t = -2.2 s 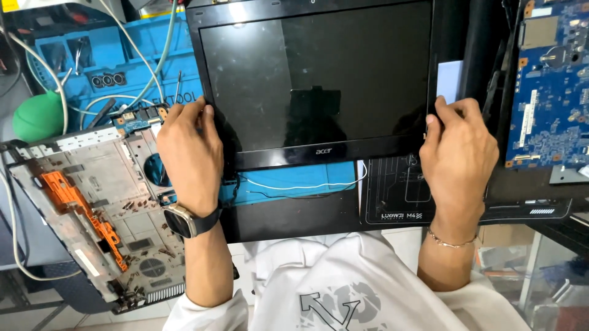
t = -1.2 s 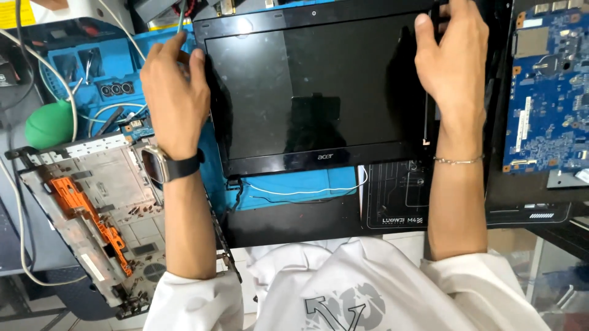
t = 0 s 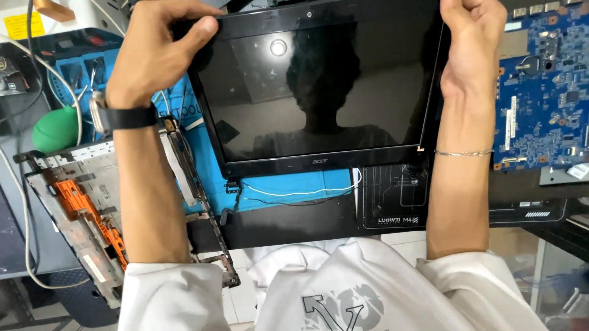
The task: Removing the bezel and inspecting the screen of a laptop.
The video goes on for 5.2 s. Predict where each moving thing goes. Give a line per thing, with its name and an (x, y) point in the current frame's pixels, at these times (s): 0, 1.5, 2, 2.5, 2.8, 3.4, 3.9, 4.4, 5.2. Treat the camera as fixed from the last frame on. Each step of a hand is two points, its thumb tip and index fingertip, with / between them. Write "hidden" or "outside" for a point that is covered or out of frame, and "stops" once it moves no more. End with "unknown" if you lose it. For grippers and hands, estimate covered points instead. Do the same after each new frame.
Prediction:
black Acer laptop screen assembly: (315, 87) (306, 84) (304, 86) (295, 81) (297, 104) (298, 112) (305, 108) (300, 102) (301, 103)
left hand: (206, 19)/(208, 15) (365, 8)/(354, 1) unknown
right hand: outside/(447, 13) (441, 37)/(437, 64) (416, 109)/(409, 111) (402, 142)/(389, 135) (408, 164)/(399, 157) (432, 165)/(407, 158) (463, 165)/(482, 145) (474, 146)/(470, 146) (470, 153)/(475, 153)

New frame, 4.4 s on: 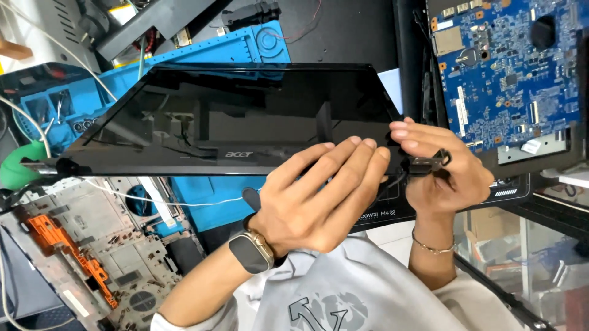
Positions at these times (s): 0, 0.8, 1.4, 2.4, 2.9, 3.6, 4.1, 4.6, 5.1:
black Acer laptop screen assembly: (248, 115) (249, 115) (255, 111) (259, 131) (263, 133) (231, 147) (225, 159) (231, 157) (232, 150)
left hand: (359, 168)/(377, 149) (379, 172)/(395, 147) (362, 170)/(375, 144) (219, 165)/(217, 161) (136, 173)/(142, 167) (132, 193)/(138, 183) (59, 217)/(20, 199) (136, 202)/(119, 194) (132, 208)/(113, 195)
right hand: (415, 138)/(413, 138) (413, 144)/(418, 144) (428, 150)/(432, 143) (440, 153)/(446, 135) (459, 135)/(460, 137) (202, 197)/(170, 176) (216, 186)/(176, 181) (212, 191)/(184, 184) (146, 215)/(127, 200)

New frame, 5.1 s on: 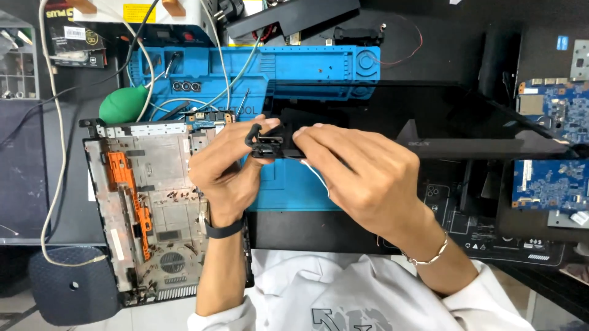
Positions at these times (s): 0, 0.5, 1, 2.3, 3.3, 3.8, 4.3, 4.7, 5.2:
black Acer laptop screen assembly: (405, 121) (403, 120) (398, 117) (392, 138) (361, 154) (364, 155) (363, 154) (364, 152) (366, 158)
left hand: (278, 148)/(268, 132) (282, 153)/(272, 138) (275, 152)/(264, 140) (252, 183)/(250, 155) (283, 207)/(287, 206) (280, 206)/(285, 210) (273, 186)/(274, 196) (273, 167)/(273, 177) (279, 137)/(284, 143)
right hand: (305, 154)/(304, 136) (298, 156)/(296, 141) (286, 158)/(289, 141) (348, 177)/(337, 167) (310, 219)/(305, 208) (312, 223)/(305, 208) (309, 223)/(304, 210) (314, 227)/(308, 211) (327, 224)/(323, 211)

